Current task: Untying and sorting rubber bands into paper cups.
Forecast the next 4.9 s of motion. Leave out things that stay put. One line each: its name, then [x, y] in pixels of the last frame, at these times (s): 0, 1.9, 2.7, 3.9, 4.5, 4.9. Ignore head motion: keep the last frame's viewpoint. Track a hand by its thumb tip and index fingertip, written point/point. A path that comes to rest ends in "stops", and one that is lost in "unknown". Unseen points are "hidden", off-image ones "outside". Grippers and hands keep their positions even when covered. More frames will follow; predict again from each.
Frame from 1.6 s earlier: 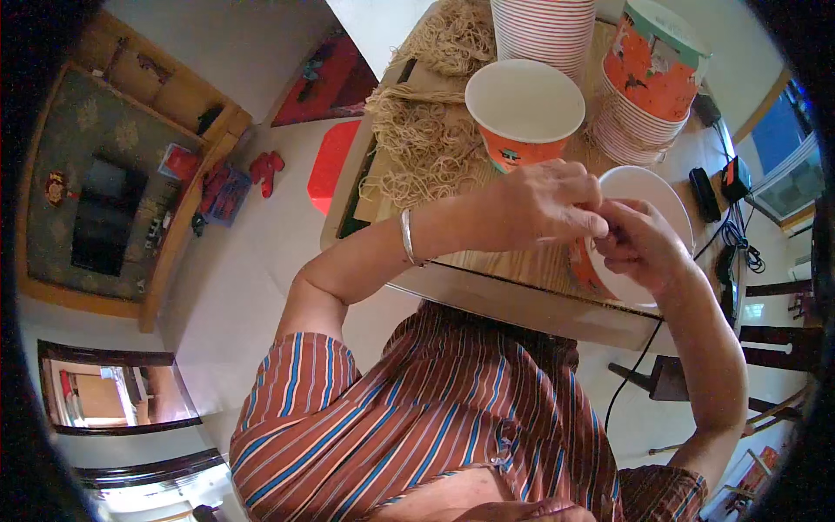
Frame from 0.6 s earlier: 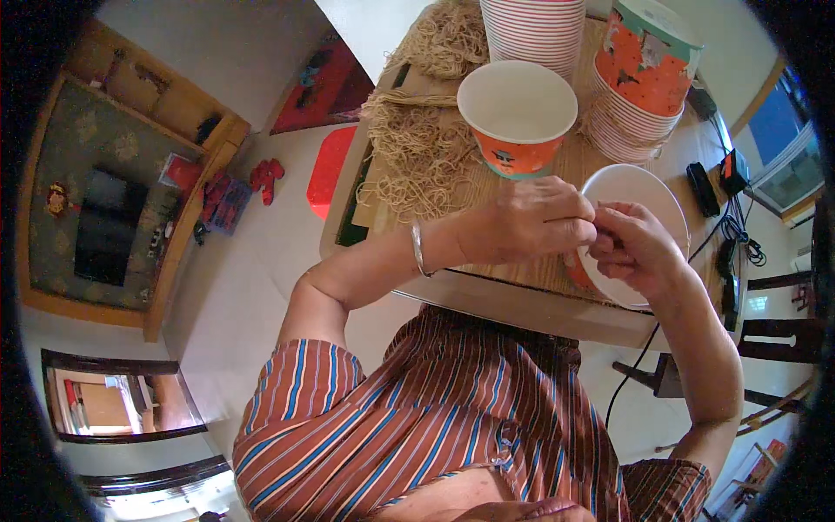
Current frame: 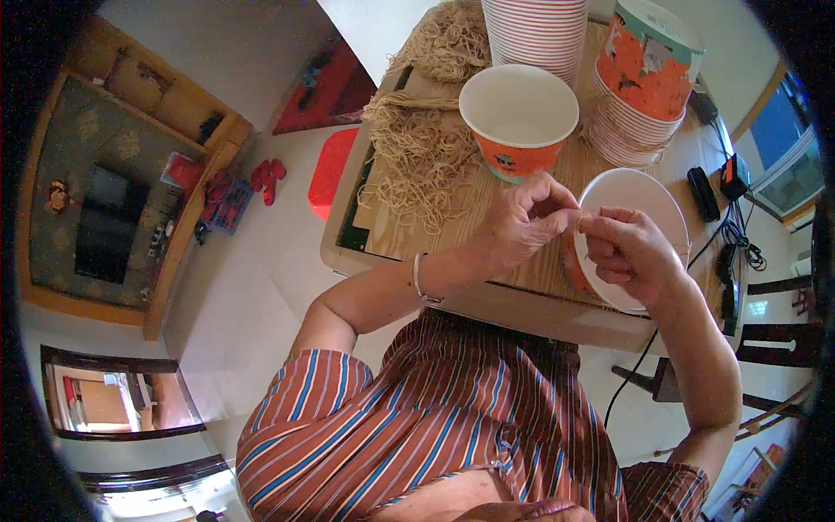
short piece of tan twine: [579, 218] [569, 232] [571, 222] stops
left hand: [573, 222]/[569, 214] [557, 239]/[570, 230] [560, 232]/[564, 218] [564, 223]/[560, 221] [562, 220]/[562, 215] [563, 216]/[565, 217]

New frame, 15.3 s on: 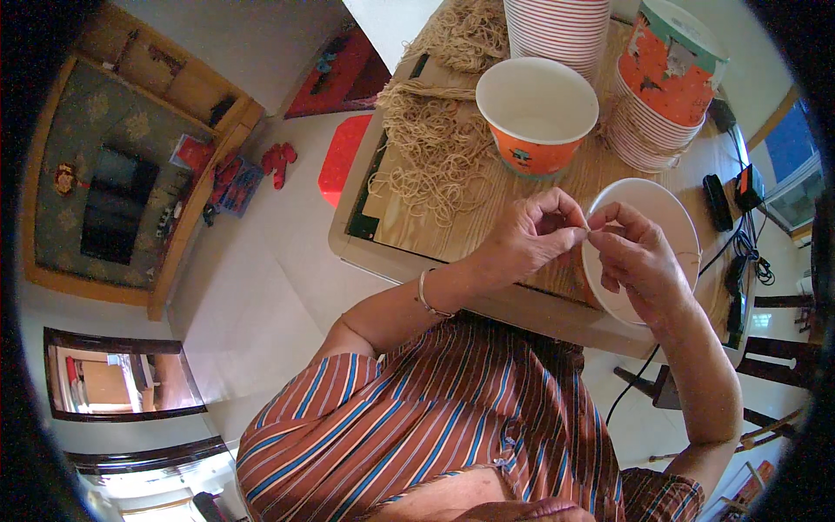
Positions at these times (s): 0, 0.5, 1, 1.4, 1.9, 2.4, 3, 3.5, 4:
left hand: [578, 236]/[579, 227] [575, 234]/[576, 226] [577, 242]/[580, 226] [577, 235]/[579, 229] [583, 238]/[579, 227] [568, 216]/[566, 209] [580, 244]/[578, 228] [574, 255]/[577, 243] [574, 239]/[572, 230]

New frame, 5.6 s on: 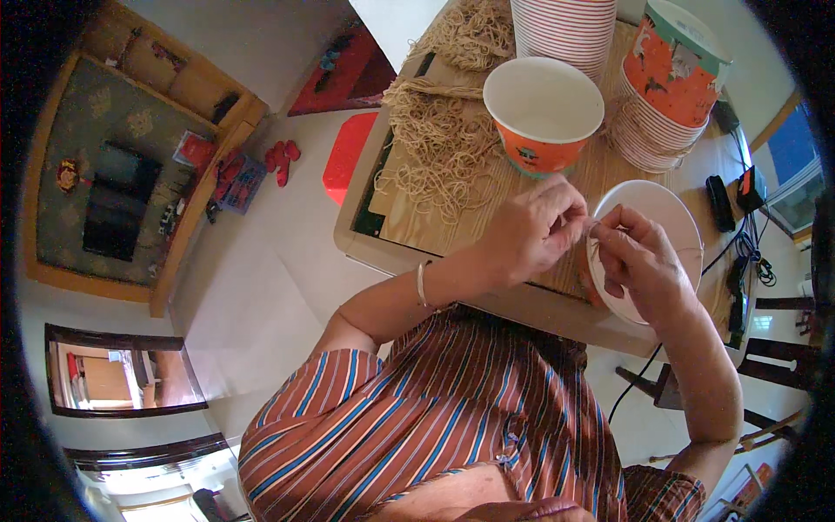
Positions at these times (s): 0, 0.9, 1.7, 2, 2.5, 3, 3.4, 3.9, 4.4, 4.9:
short piece of tan twine: [591, 226] [593, 249] [586, 244] stops
left hand: [585, 231]/[575, 223] [592, 269]/[585, 235] [575, 250]/[574, 243] [556, 215]/[560, 209] [584, 250]/[574, 252] [581, 248]/[571, 257] [579, 248]/[571, 262] [569, 252]/[572, 246] [571, 247]/[574, 240] [567, 249]/[569, 244]
right hand: [601, 230]/[599, 240] [612, 226]/[605, 238] [606, 234]/[602, 244] [602, 233]/[599, 245] [599, 238]/[596, 244] [601, 236]/[599, 243] [601, 232]/[598, 244] [599, 237]/[600, 245] [592, 246]/[597, 248] [601, 237]/[600, 247]

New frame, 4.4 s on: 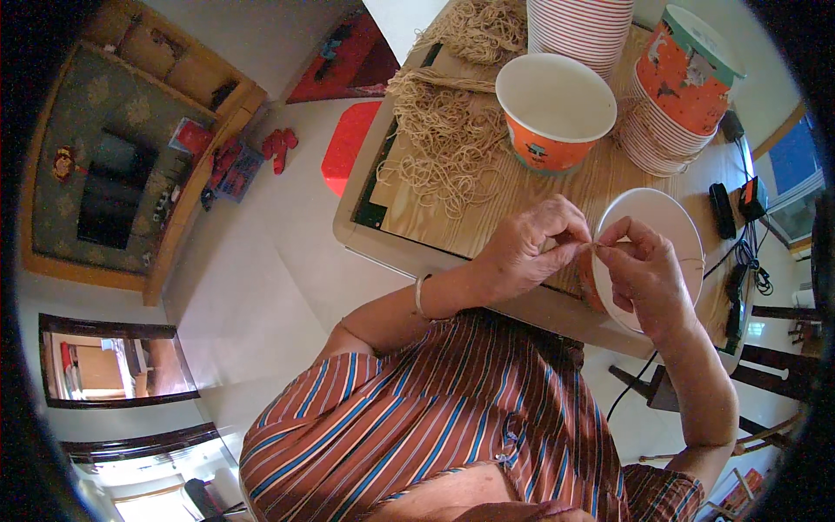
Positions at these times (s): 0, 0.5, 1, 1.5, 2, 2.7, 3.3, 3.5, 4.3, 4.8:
orange paper tub with white inside: [645, 261] [645, 259] [644, 259] [646, 260] [645, 261] [643, 263] [645, 272] [643, 266] [624, 258] [627, 262]
short piece of tan twine: [594, 244] [591, 245] [596, 242] [596, 240] [592, 232] [586, 215] [593, 215] [591, 211] [582, 211] [608, 215]
left hand: [579, 247]/[583, 240] [574, 249]/[577, 244] [584, 247]/[588, 236] [584, 246]/[586, 236] [577, 214]/[583, 218] [562, 170]/[566, 174] [567, 170]/[577, 177] [569, 165]/[577, 173] [597, 178]/[602, 184] [615, 202]/[618, 201]
right hand: [600, 247]/[604, 249] [609, 238]/[607, 249] [609, 242]/[606, 251] [602, 247]/[600, 245] [589, 272]/[612, 278] [597, 268]/[613, 280] [605, 263]/[621, 279] [597, 259]/[615, 274] [586, 249]/[594, 254] [596, 259]/[598, 225]

